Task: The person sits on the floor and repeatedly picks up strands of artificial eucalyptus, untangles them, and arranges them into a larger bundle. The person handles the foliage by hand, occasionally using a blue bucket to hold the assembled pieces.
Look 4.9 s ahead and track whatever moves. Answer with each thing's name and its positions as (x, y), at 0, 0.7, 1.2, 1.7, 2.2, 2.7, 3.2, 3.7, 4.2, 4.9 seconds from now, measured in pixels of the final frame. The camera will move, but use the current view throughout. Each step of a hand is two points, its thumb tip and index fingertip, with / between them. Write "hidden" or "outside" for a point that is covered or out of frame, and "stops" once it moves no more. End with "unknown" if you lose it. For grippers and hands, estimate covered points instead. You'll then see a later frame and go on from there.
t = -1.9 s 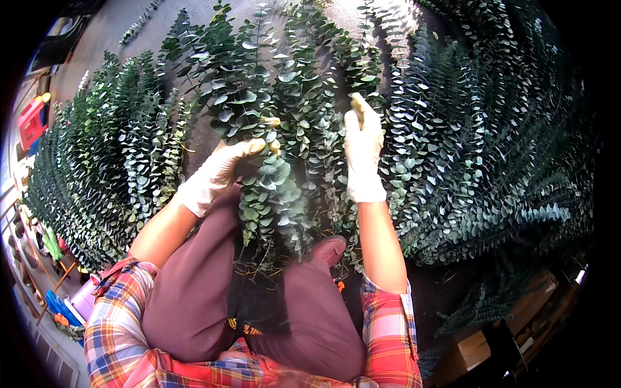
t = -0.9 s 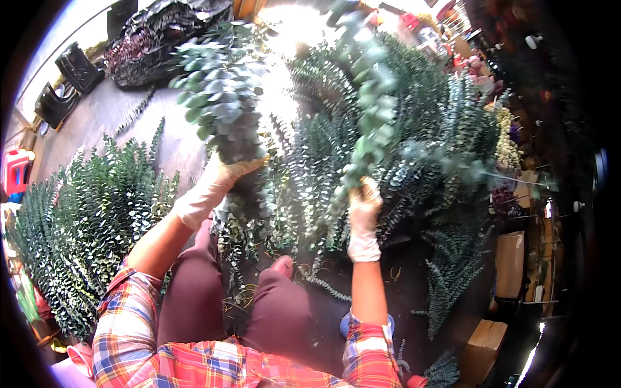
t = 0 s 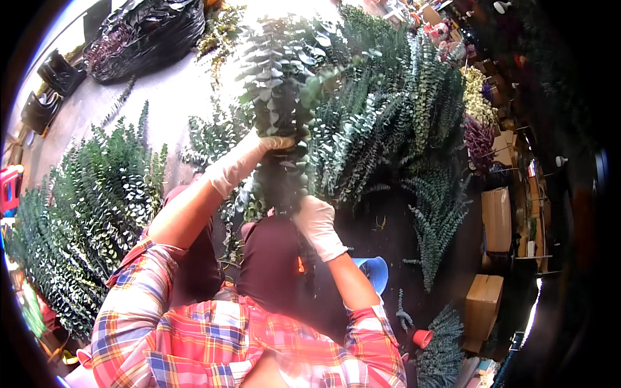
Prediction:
bundle of eucalyptus stems: (281, 131) (293, 127) (300, 137) (298, 138) (306, 140) (309, 140) (295, 133) (302, 135) (301, 137) (212, 108)
branched eucalyptus stem: (309, 150) (337, 159) (351, 172) (364, 173) (358, 165) (331, 164) hidden hidden hidden hidden
left hand: (295, 140)/(303, 131) (305, 157)/(307, 134) (311, 171)/(312, 150) (314, 174)/(318, 153) (316, 178)/(316, 155) (319, 179)/(323, 152) (313, 164)/(318, 133) (316, 164)/(328, 134) (313, 178)/(329, 145) (219, 106)/(224, 100)
right hand: (295, 206)/(302, 206) (303, 180)/(310, 173) (335, 193)/(343, 186) (350, 193)/(353, 181) (333, 185)/(342, 180) (320, 180)/(323, 171) (311, 185)/(318, 173) (367, 92)/(360, 55) (378, 107)/(374, 99) (334, 143)/(331, 143)

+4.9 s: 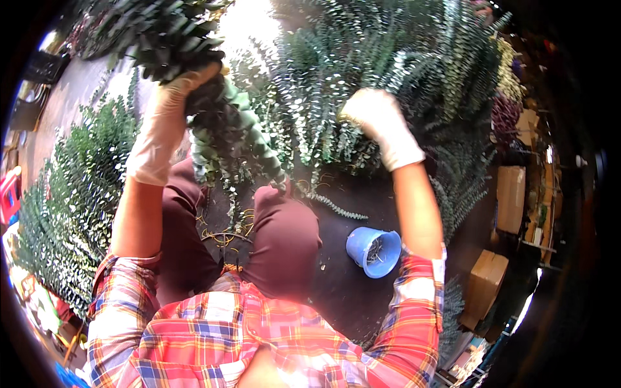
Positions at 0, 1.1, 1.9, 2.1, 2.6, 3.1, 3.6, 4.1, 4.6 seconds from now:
bundle of eucalyptus stems: (194, 78) (215, 64) (198, 95) (201, 100) (213, 107) (217, 99) (212, 111) (215, 107) (216, 108)
eucalyptus stem: hidden hidden (282, 84) (282, 84) (296, 83) (233, 86) (221, 95) hidden hidden
left hand: (201, 75)/(212, 64) (211, 39)/(216, 36) (203, 91)/(210, 93) (204, 100)/(211, 101) (214, 104)/(219, 108) (233, 106)/(234, 100) (227, 117)/(229, 110) (226, 103)/(230, 107) (227, 107)/(230, 104)
right hand: (361, 110)/(357, 109) (277, 103)/(269, 104) (269, 98)/(269, 92) (291, 102)/(296, 94) (303, 79)/(301, 75) (244, 101)/(244, 87) (235, 114)/(231, 90) (290, 91)/(296, 85) (287, 97)/(294, 97)

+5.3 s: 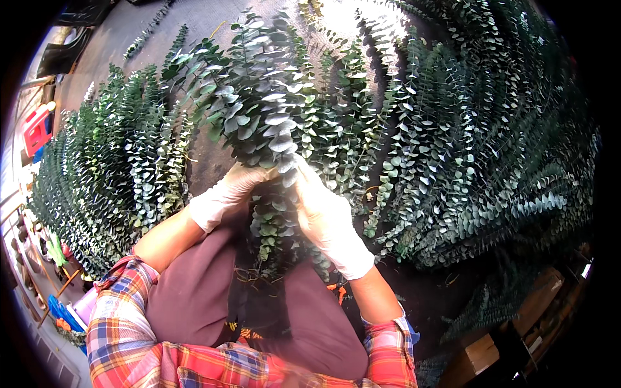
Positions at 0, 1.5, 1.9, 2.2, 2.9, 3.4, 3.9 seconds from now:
bundle of eucalyptus stems: (262, 150) (264, 161) (264, 162) (257, 158) (260, 151) (251, 151) (247, 155)
eucalyptus stem: hidden hidden (408, 126) (408, 126) (475, 114) (289, 174) (267, 158)
left hand: (286, 167)/(292, 142) (267, 199)/(279, 175) (267, 193)/(283, 155) (251, 180)/(261, 166) (268, 169)/(278, 163) (269, 168)/(282, 151) (269, 178)/(275, 158)
right hand: (303, 197)/(295, 159) (324, 216)/(319, 195) (309, 217)/(303, 195) (369, 142)/(380, 120) (467, 113)/(482, 93) (314, 226)/(313, 186) (281, 221)/(284, 198)

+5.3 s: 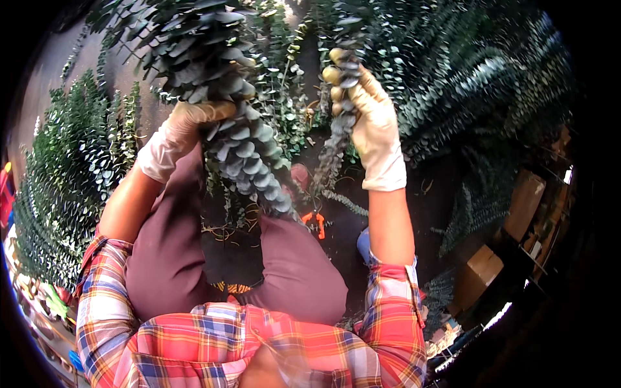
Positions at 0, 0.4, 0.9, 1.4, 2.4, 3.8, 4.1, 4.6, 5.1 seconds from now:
bundle of eucalyptus stems: (215, 97) (192, 90) (162, 107) (164, 103) (206, 79) (409, 291) (401, 288) (398, 322) (379, 296)
eucalyptus stem: (346, 82) (402, 99) (298, 68) (297, 62) hidden hidden hidden hidden hidden
eucalyptus stem: hidden hidden hidden (353, 56) (449, 83) hidden hidden hidden hidden
left hand: (229, 107)/(244, 81) (182, 109)/(214, 72) (176, 113)/(191, 88) (178, 115)/(186, 96) (241, 142)/(255, 109) (356, 346)/(400, 324) (368, 337)/(403, 311) (341, 328)/(377, 311) (328, 318)/(364, 293)
right hand: (354, 78)/(342, 58) (434, 102)/(426, 57) (291, 87)/(299, 69) (346, 69)/(364, 53) (426, 102)/(432, 92) (376, 289)/(378, 285) (377, 282)/(382, 275) (453, 365)/(463, 365) outside

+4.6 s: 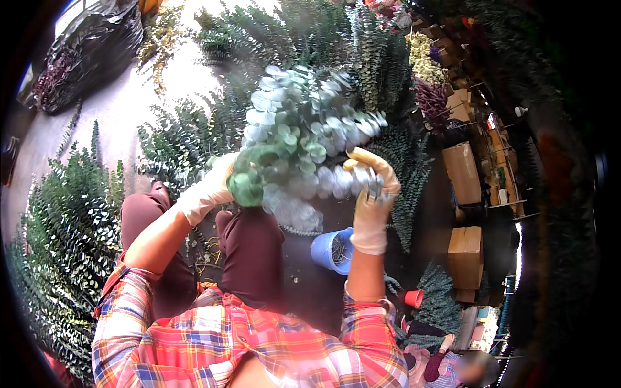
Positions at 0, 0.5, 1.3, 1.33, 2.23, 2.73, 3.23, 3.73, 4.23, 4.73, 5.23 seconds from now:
bundle of eucalyptus stems: (286, 165) (279, 174) (290, 171) (286, 169) (264, 171) (168, 123) (123, 143) (119, 163) (130, 153) (125, 157) (154, 119)
eucalyptus stem: hidden (326, 147) (411, 99) (407, 94) (393, 93) (428, 119) hidden hidden hidden hidden hidden
eucalyptus stem: hidden hidden hidden hidden hidden hidden hidden hidden hidden (231, 158) (278, 102)
left hand: (261, 187)/(268, 161) (262, 207)/(274, 183) (266, 219)/(281, 189) (266, 218)/(281, 188) (254, 217)/(267, 189) (176, 128)/(179, 120) (100, 130)/(108, 120) (108, 147)/(98, 128) (113, 139)/(110, 128) (106, 150)/(103, 137) (147, 117)/(149, 105)
right hand: (352, 169)/(349, 157) (305, 156)/(319, 148) (486, 37)/(477, 36) (478, 36)/(468, 35) (459, 63)/(446, 66) (449, 129)/(441, 130) (192, 146)/(193, 151) (238, 151)/(239, 151) (223, 152)/(221, 149) (225, 152)/(224, 148) (282, 101)/(277, 93)

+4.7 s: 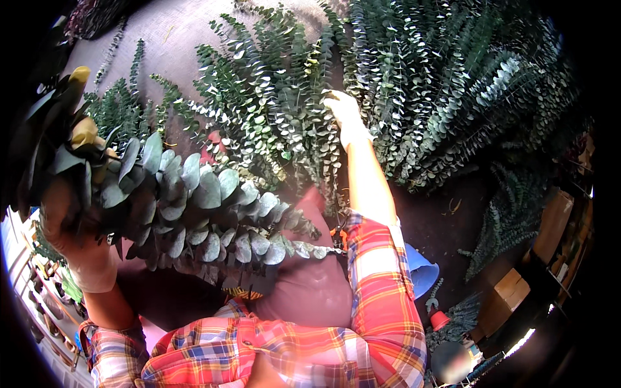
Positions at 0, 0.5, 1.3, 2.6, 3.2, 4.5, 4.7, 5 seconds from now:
bundle of eucalyptus stems: (112, 179) (125, 134) (445, 318) (500, 357) (498, 376) (491, 335) (486, 318) (438, 344)
eucalyptus stem: (332, 112) (462, 130) (500, 267) hidden hidden hidden hidden hidden
left hand: (73, 197)/(70, 162) (101, 150)/(115, 94) (397, 361)/(437, 274) unknown
right hand: (325, 102)/(325, 93) (471, 133)/(468, 102) (411, 300)/(441, 286) (458, 321)/(490, 299) outside/(518, 348) (427, 296)/(462, 282) (451, 316)/(468, 309) (431, 339)/(431, 341)

